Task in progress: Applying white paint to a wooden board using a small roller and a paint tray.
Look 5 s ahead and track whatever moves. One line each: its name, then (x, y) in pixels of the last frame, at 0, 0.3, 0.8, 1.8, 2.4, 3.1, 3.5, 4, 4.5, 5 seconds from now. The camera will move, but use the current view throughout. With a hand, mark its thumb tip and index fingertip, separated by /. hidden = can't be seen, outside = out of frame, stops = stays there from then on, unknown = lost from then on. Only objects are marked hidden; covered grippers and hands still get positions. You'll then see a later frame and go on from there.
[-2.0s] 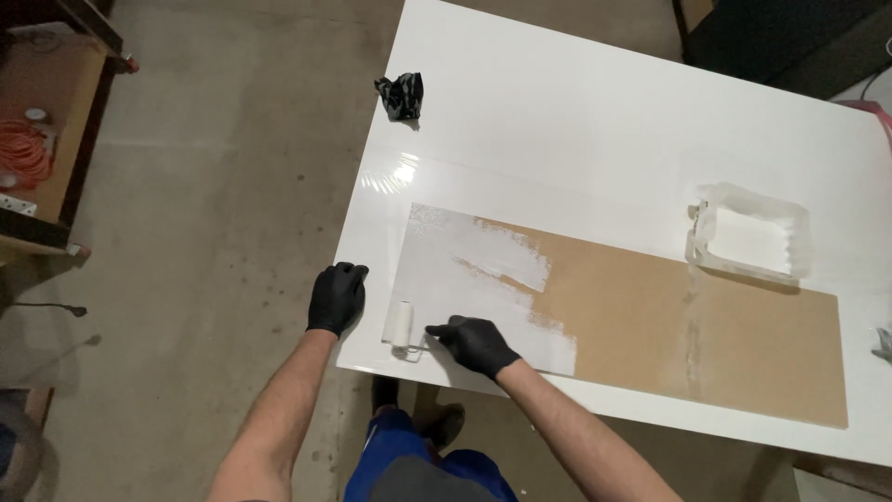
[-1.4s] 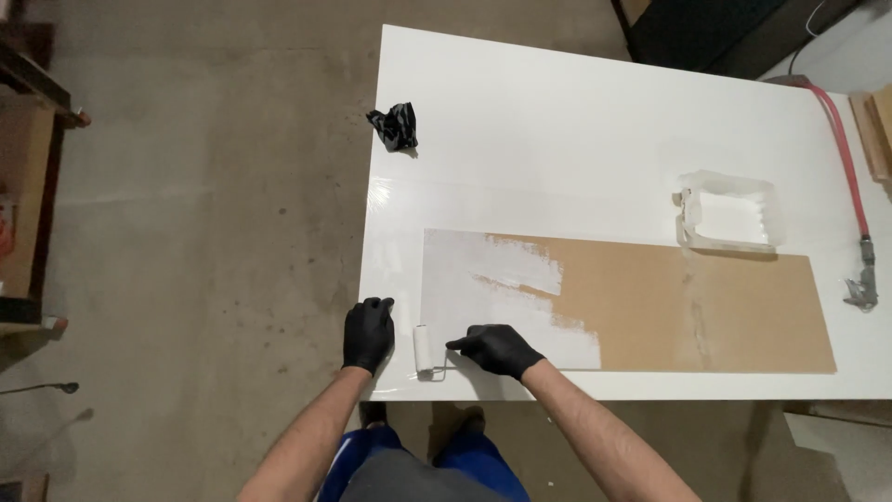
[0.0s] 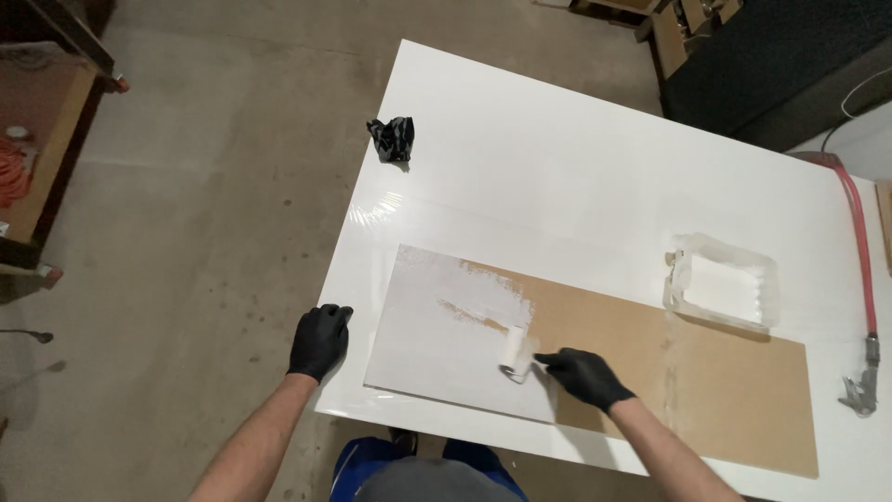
small white paint roller: (513, 353) (400, 307) (501, 323) (406, 269) (439, 283) (400, 270) (401, 265) (411, 262) (495, 274) (544, 286)
right hand: (548, 370)/(534, 358) (439, 321)/(428, 312) (535, 337)/(525, 327) (445, 281)/(432, 271) (477, 290)/(464, 281) (436, 278)/(422, 269) (439, 271)/(425, 264) (450, 264)/(437, 257) (527, 278)/(520, 275) (582, 293)/(563, 286)

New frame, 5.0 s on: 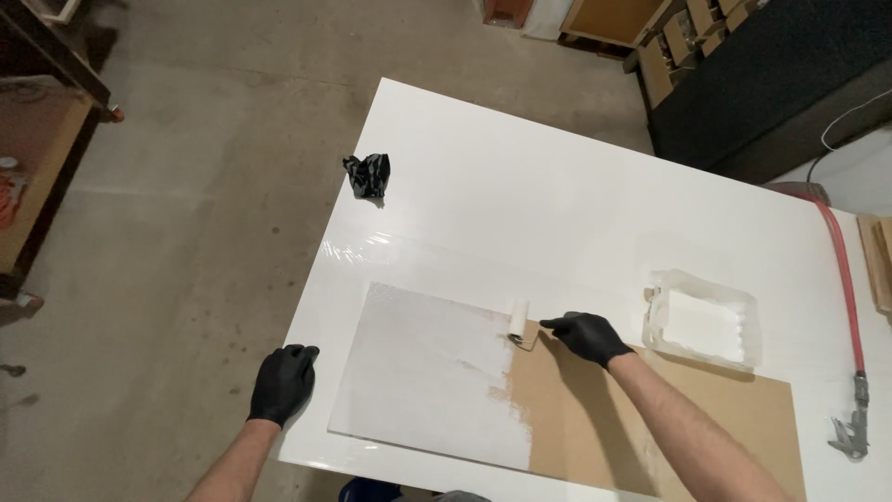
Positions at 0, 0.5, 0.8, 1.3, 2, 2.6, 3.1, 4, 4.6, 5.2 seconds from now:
small white paint roller: (519, 323) (493, 313) (483, 313) (543, 325) (499, 331) (468, 323) (518, 339) (427, 315) (494, 326) (538, 336)
left hand: (305, 362)/(316, 352) (304, 363)/(316, 352) (306, 364)/(317, 352) (306, 364)/(317, 353) (306, 364)/(318, 353) (307, 361)/(319, 351) (308, 359)/(318, 354) (307, 362)/(318, 351) (311, 375)/(312, 358) (307, 437)/(305, 418)
right hand: (556, 331)/(538, 324) (523, 318)/(519, 318) (518, 318)/(509, 316) (581, 334)/(566, 323) (528, 340)/(524, 334) (496, 330)/(492, 326) (546, 351)/(542, 344) (464, 317)/(457, 313) (524, 336)/(519, 330) (568, 342)/(562, 336)

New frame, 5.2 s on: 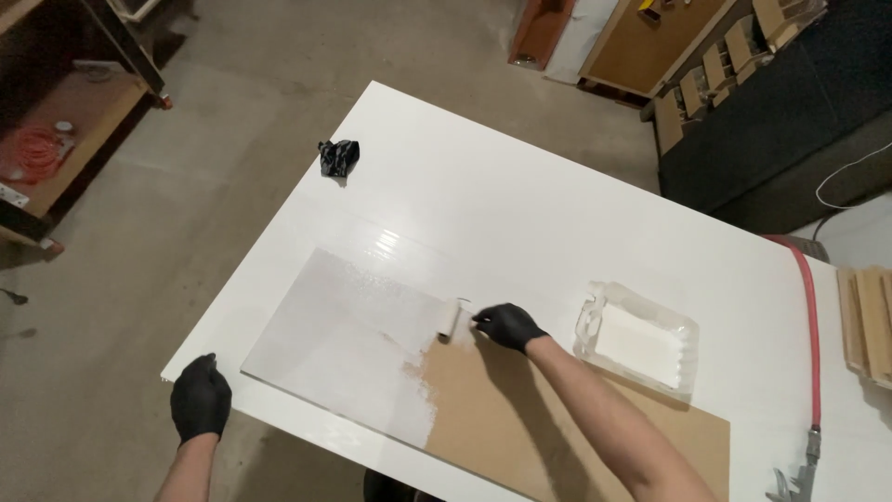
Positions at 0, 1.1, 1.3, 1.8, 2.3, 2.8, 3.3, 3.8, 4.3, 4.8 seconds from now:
small white paint roller: (450, 318) (405, 336) (430, 351) (433, 368) (418, 370) (418, 378) (308, 271) (431, 319) (341, 275) (525, 342)
left hand: (209, 371)/(214, 356) (202, 354)/(208, 344) (211, 359)/(213, 344) (212, 356)/(214, 343) (210, 356)/(213, 343) (201, 351)/(208, 343) (207, 351)/(212, 342) (209, 352)/(214, 342) (210, 353)/(214, 342) (215, 359)/(217, 346)
right hand: (476, 327)/(476, 323) (431, 347)/(429, 336) (454, 365)/(453, 354) (453, 382)/(454, 371) (437, 379)/(436, 367) (439, 392)/(440, 383) (338, 285)/(337, 279) (455, 333)/(454, 323) (373, 281)/(372, 278) (557, 364)/(553, 356)

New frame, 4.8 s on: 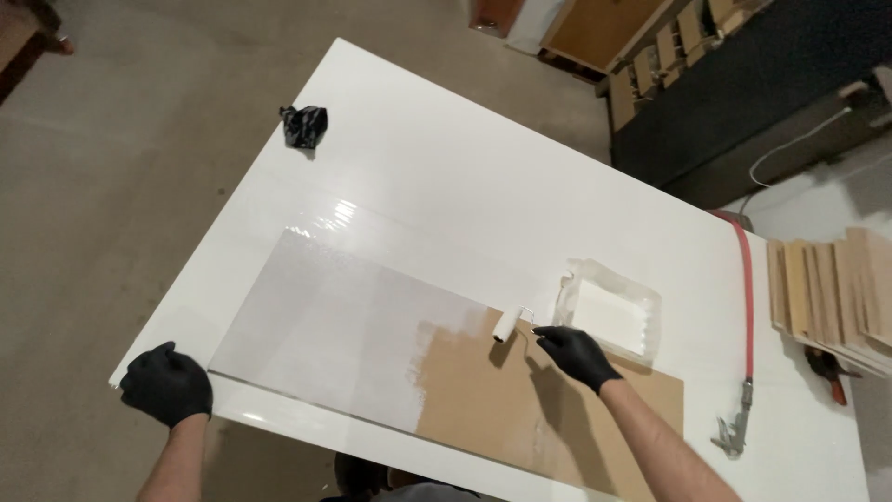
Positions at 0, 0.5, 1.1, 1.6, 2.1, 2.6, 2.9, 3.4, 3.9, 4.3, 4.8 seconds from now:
small white paint roller: (509, 323) (650, 346) (616, 293) (607, 289) (605, 282) (617, 273) (617, 272) (614, 276) (617, 268) (630, 273) (614, 272)
right hand: (541, 344)/(536, 335) (650, 389)/(651, 375) (614, 321)/(611, 308) (606, 309)/(602, 299) (604, 303)/(602, 293) (613, 298)/(613, 288) (615, 292)/(612, 288) (616, 294)/(609, 289) (614, 292)/(612, 284) (625, 293)/(622, 288) (614, 294)/(611, 284)

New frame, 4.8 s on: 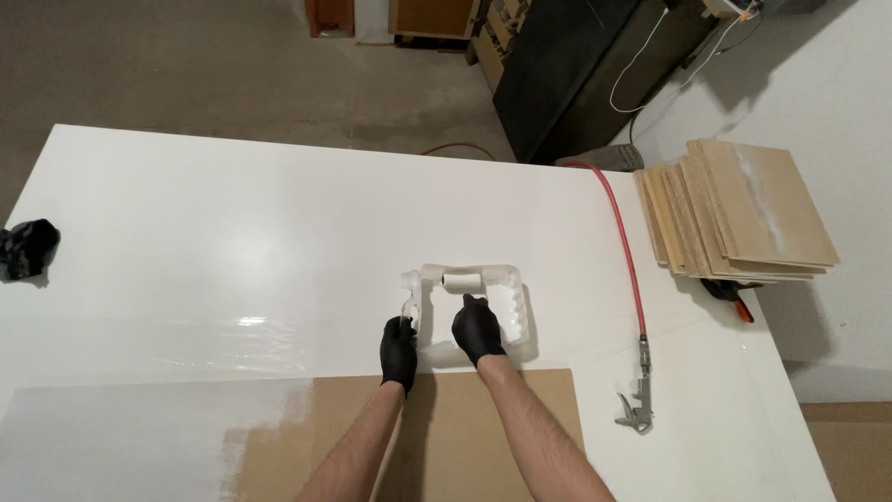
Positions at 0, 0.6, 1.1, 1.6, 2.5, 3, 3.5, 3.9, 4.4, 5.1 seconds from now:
small white paint roller: (463, 282) (463, 281) (461, 291) (463, 279) (461, 284) (473, 288) (467, 384) (376, 425) (376, 432) (288, 410)
left hand: (403, 317)/(409, 318) (398, 317)/(406, 318) (387, 320)/(402, 316) (387, 318)/(402, 315) (395, 316)/(404, 315) (400, 315)/(407, 316) (381, 346)/(368, 335) outside outside outside
right hand: (467, 308)/(466, 295) (463, 311)/(465, 298) (462, 317)/(464, 303) (465, 314)/(469, 298) (464, 313)/(468, 296) (481, 328)/(483, 307) (504, 416)/(492, 397) (426, 440)/(407, 424) (426, 446)/(405, 433) (340, 413)/(319, 402)

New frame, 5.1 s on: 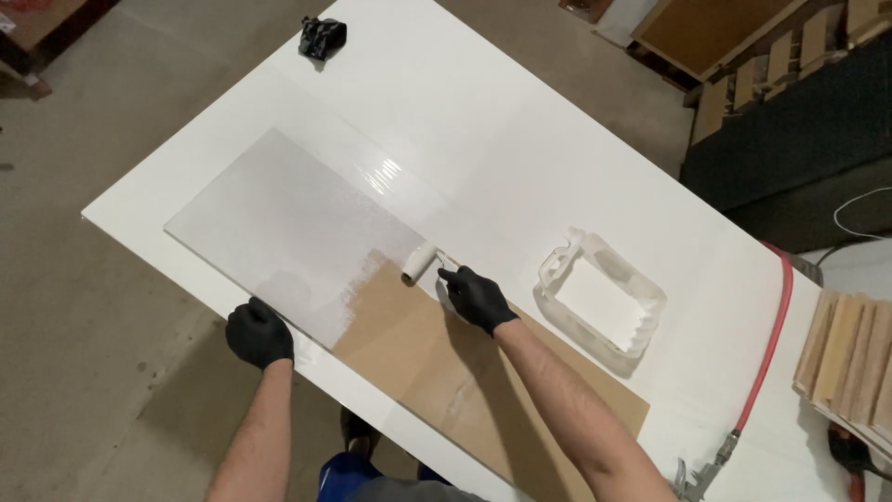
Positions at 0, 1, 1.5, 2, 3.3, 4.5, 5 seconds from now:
small white paint roller: (421, 264) (391, 279) (409, 303) (405, 323) (341, 336) (378, 383) (415, 396)
right hand: (455, 293)/(444, 275) (425, 311)/(412, 294) (441, 333)/(430, 318) (436, 359)/(430, 338) (381, 366)/(361, 346) (415, 410)/(407, 390) (430, 424)/(432, 410)

